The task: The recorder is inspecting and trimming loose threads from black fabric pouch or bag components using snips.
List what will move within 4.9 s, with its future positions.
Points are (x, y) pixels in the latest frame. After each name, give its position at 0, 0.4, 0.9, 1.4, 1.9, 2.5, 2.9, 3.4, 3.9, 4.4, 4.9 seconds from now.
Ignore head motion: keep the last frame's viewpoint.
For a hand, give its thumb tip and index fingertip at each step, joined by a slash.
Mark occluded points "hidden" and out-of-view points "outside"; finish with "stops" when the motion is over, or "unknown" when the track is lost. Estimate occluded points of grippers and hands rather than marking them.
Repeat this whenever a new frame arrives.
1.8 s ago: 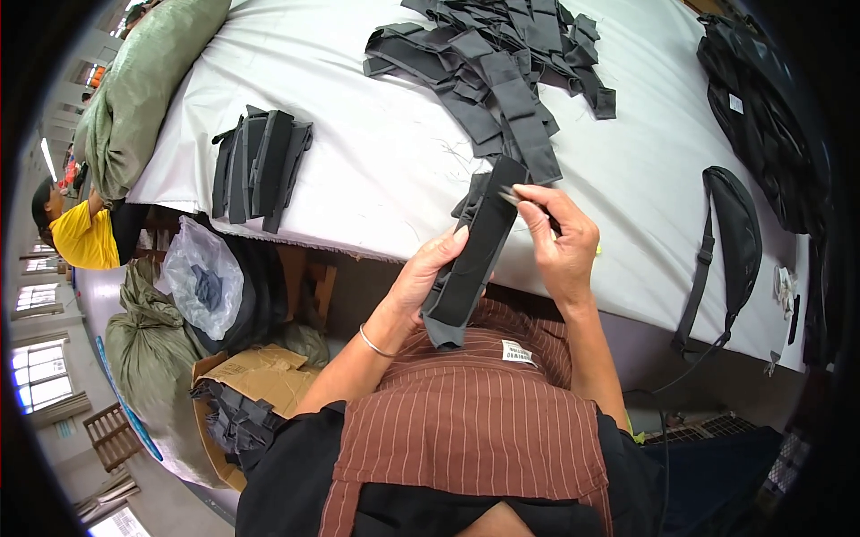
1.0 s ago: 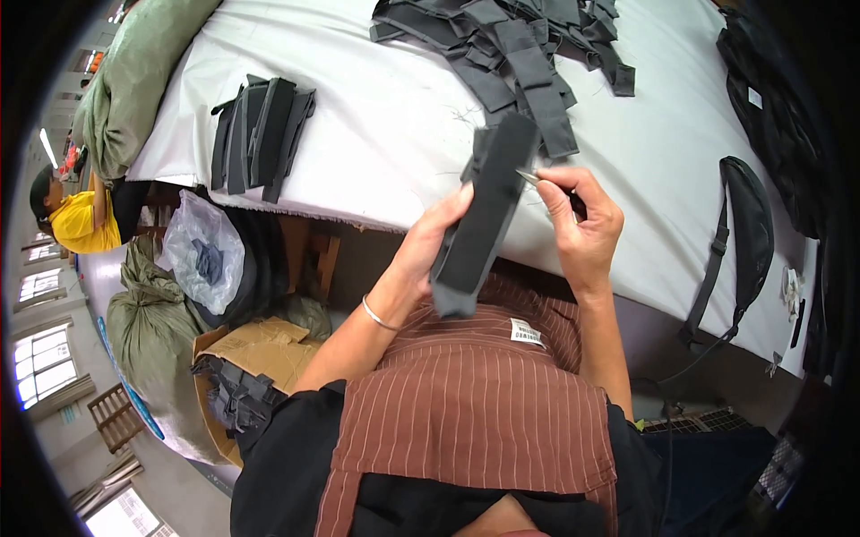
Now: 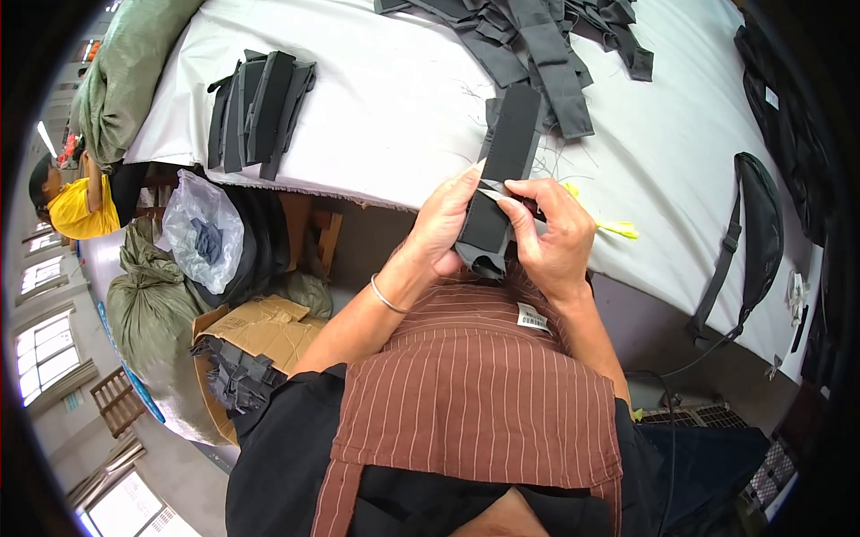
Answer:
black fabric pouch piece: (500, 177) (484, 173) (489, 175) (496, 172) (498, 161) (492, 153) (470, 137) (478, 151) (528, 190) (523, 179) (526, 187)
thread snips with yellow ribbon: (515, 201) (547, 206) (540, 207) (517, 214) (540, 193) (575, 166) (567, 193) (571, 198) (626, 161) (594, 213) (568, 216)
left hand: (473, 163)/(503, 166) (456, 155)/(489, 170) (461, 158)/(490, 170) (465, 158)/(494, 162) (492, 178)/(519, 184) (483, 200)/(476, 180) (472, 183)/(479, 171) (485, 192)/(486, 178) (503, 235)/(504, 215) (508, 195)/(516, 188) (514, 196)/(523, 192)
right hand: (503, 199)/(513, 191) (533, 201)/(541, 193) (525, 204)/(533, 194) (490, 229)/(501, 187) (525, 189)/(526, 185) (536, 172)/(536, 177) (545, 199)/(550, 174) (542, 202)/(551, 182) (582, 162)/(582, 160) (570, 216)/(584, 191) (556, 224)/(571, 203)

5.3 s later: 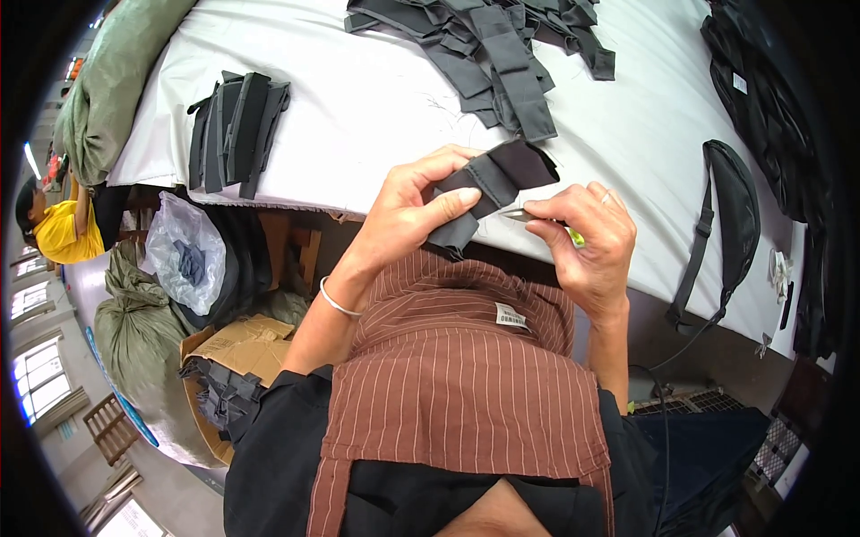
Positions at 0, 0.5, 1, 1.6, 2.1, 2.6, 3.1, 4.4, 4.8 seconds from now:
black fabric pouch piece: (488, 188) (472, 158) (483, 165) (484, 165) (486, 167) (484, 165) (488, 174) (467, 196) (450, 232)
thread snips with yellow ribbon: (537, 219) (521, 238) (531, 213) (521, 231) (514, 245) (534, 241) (563, 230) (541, 193) (545, 197)
left hand: (476, 202)/(486, 191) (469, 195)/(468, 172) (466, 211)/(490, 181) (485, 205)/(488, 177) (486, 205)/(489, 178) (486, 201)/(490, 174) (498, 215)/(502, 173) (481, 196)/(475, 186) (475, 173)/(491, 162)
right hand: (524, 226)/(535, 211) (499, 250)/(497, 208) (506, 208)/(507, 200) (513, 235)/(521, 221) (507, 245)/(516, 236) (519, 245)/(523, 228) (531, 218)/(537, 217) (536, 195)/(542, 183) (525, 197)/(533, 180)

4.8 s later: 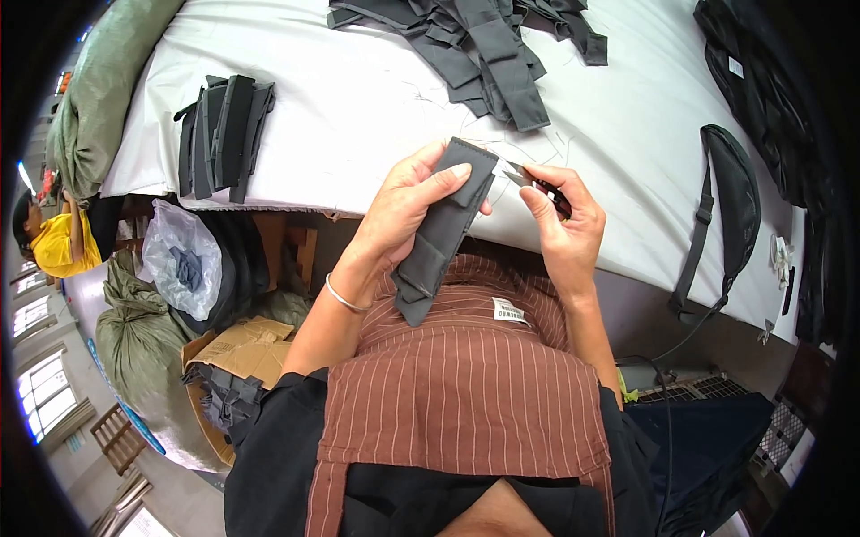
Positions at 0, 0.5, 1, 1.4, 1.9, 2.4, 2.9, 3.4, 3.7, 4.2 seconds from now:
black fabric pouch piece: (443, 228) (448, 233) (461, 236) (456, 224) (454, 227) (454, 234) (455, 230) (454, 228) (457, 231) (468, 228)
thread snips with yellow ribbon: (540, 188) (531, 186) (502, 193) (520, 158) (504, 201) (481, 215) (484, 204) (503, 212) (507, 222) (496, 212)
left hand: (467, 166)/(483, 154) (470, 173)/(486, 167) (473, 158)/(485, 139) (451, 145)/(459, 156) (440, 150)/(452, 155) (453, 155)/(449, 168) (449, 153)/(449, 162) (441, 150)/(457, 156) (445, 155)/(440, 172) (460, 156)/(447, 170)
right hand: (520, 189)/(528, 171) (517, 187)/(527, 168) (486, 196)/(494, 164) (499, 163)/(507, 148) (493, 205)/(499, 193) (476, 221)/(484, 207) (469, 213)/(477, 196) (471, 209)/(454, 188) (474, 213)/(460, 193) (484, 224)/(483, 186)

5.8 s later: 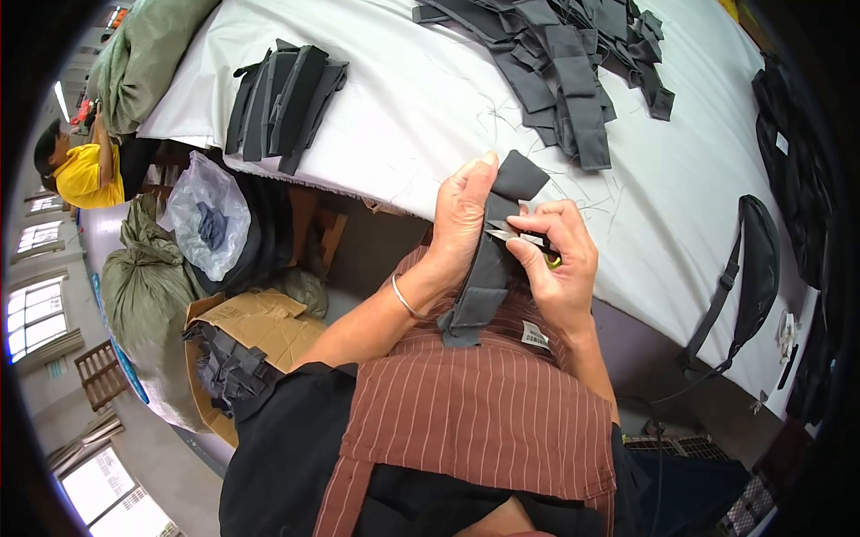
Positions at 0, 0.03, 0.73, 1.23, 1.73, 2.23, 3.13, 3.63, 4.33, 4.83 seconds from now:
black fabric pouch piece: (490, 250) (489, 250) (493, 256) (495, 257) (497, 256) (494, 267) (492, 262) stops
thread snips with yellow ribbon: (521, 238) (520, 237) (529, 230) (532, 231) (532, 220) (540, 221) (523, 233) (534, 229) (541, 223) (531, 224)
left hand: (489, 151)/(508, 181) (489, 152)/(508, 181) (486, 159)/(500, 188) (489, 157)/(505, 187) (486, 156)/(514, 178) (486, 159)/(507, 190) (492, 157)/(506, 182) (491, 156)/(502, 183) (515, 186)/(519, 190) (525, 248)/(524, 179)
right hand: (508, 242)/(514, 224) (508, 241)/(514, 223) (519, 231)/(528, 216) (520, 237)/(528, 213) (524, 224)/(534, 203) (528, 242)/(501, 221) (507, 238)/(515, 218) (518, 230)/(525, 219) (518, 222)/(523, 219) (530, 221)/(535, 214)

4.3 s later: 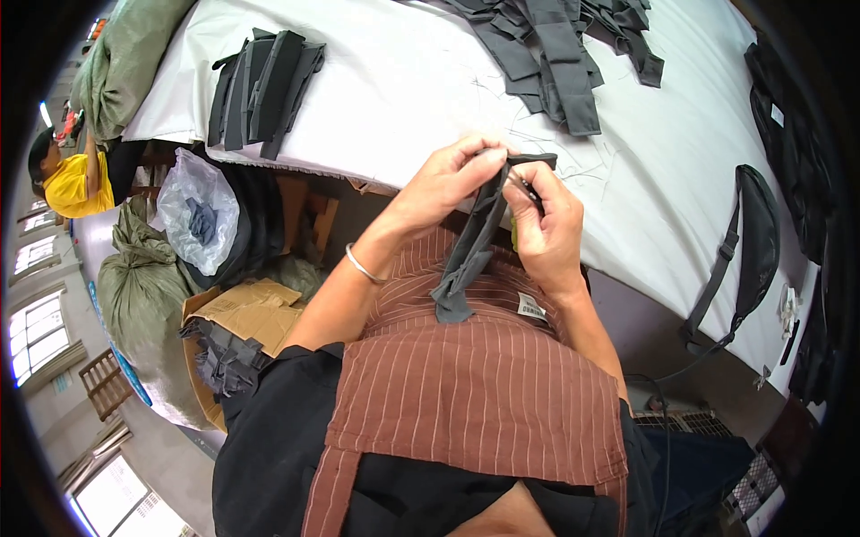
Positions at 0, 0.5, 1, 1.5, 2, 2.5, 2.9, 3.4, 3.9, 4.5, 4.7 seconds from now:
black fabric pouch piece: (481, 228) (479, 231) (475, 229) (478, 236) (486, 226) (509, 238) (486, 165) (466, 128) (460, 144) (462, 133) (464, 140)
thread snips with yellow ribbon: (528, 191) (517, 192) (549, 209) (544, 206) (554, 194) (573, 180) (580, 181) (538, 200) (532, 217) (564, 193) (555, 205)
left hand: (498, 154)/(504, 159) (512, 217)/(508, 147) (504, 210)/(496, 152) (503, 222)/(509, 167) (517, 222)/(488, 163) (520, 251)/(518, 190) (461, 167)/(455, 92) (437, 131)/(408, 77) (424, 103)/(433, 92) (466, 141)/(425, 72) (480, 149)/(429, 74)
right hand: (504, 191)/(509, 188) (516, 189)/(521, 181) (533, 214)/(539, 192) (527, 207)/(532, 194) (538, 193)/(549, 174) (552, 165)/(555, 133) (550, 178)/(541, 153) (500, 214)/(493, 177) (527, 223)/(506, 176) (539, 204)/(551, 164) (538, 207)/(541, 182)

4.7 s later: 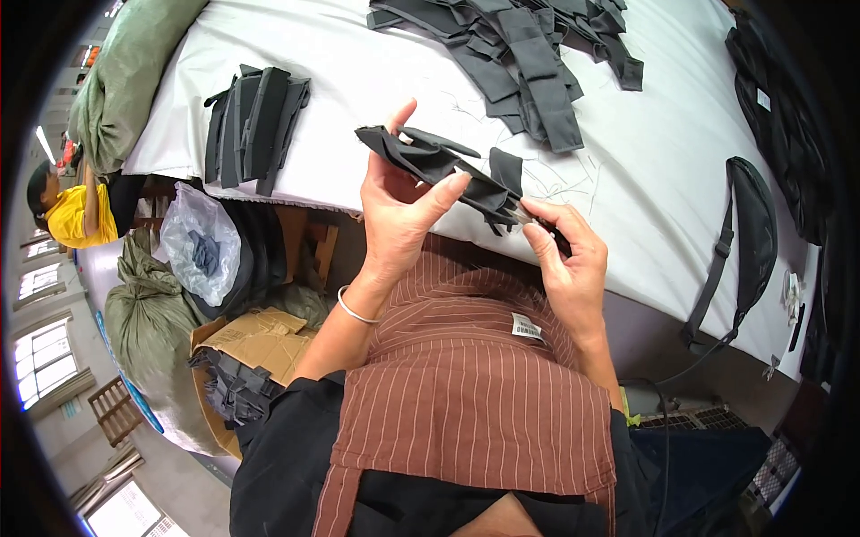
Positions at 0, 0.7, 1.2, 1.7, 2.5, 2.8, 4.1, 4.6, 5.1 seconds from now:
black fabric pouch piece: (447, 169) (449, 173) (457, 178) (454, 179) (463, 183) (454, 177) (486, 262) (482, 274) (479, 232)
thread snips with yellow ribbon: (542, 224) (540, 229) (542, 232) (515, 213) (500, 207) (522, 209) (531, 190) (545, 226) (514, 264)
left hand: (462, 177)/(409, 106) (476, 194)/(423, 122) (484, 202)/(434, 131) (474, 214)/(425, 138) (484, 221)/(437, 142) (475, 205)/(432, 130) (498, 233)/(505, 187) (490, 254)/(502, 211) (483, 216)/(470, 165)
right hand: (525, 227)/(526, 202) (528, 228)/(529, 213) (525, 228)/(525, 217) (513, 218)/(511, 200) (501, 202)/(505, 199) (521, 206)/(518, 198) (533, 192)/(530, 182) (513, 231)/(521, 221) (509, 255)/(498, 237)

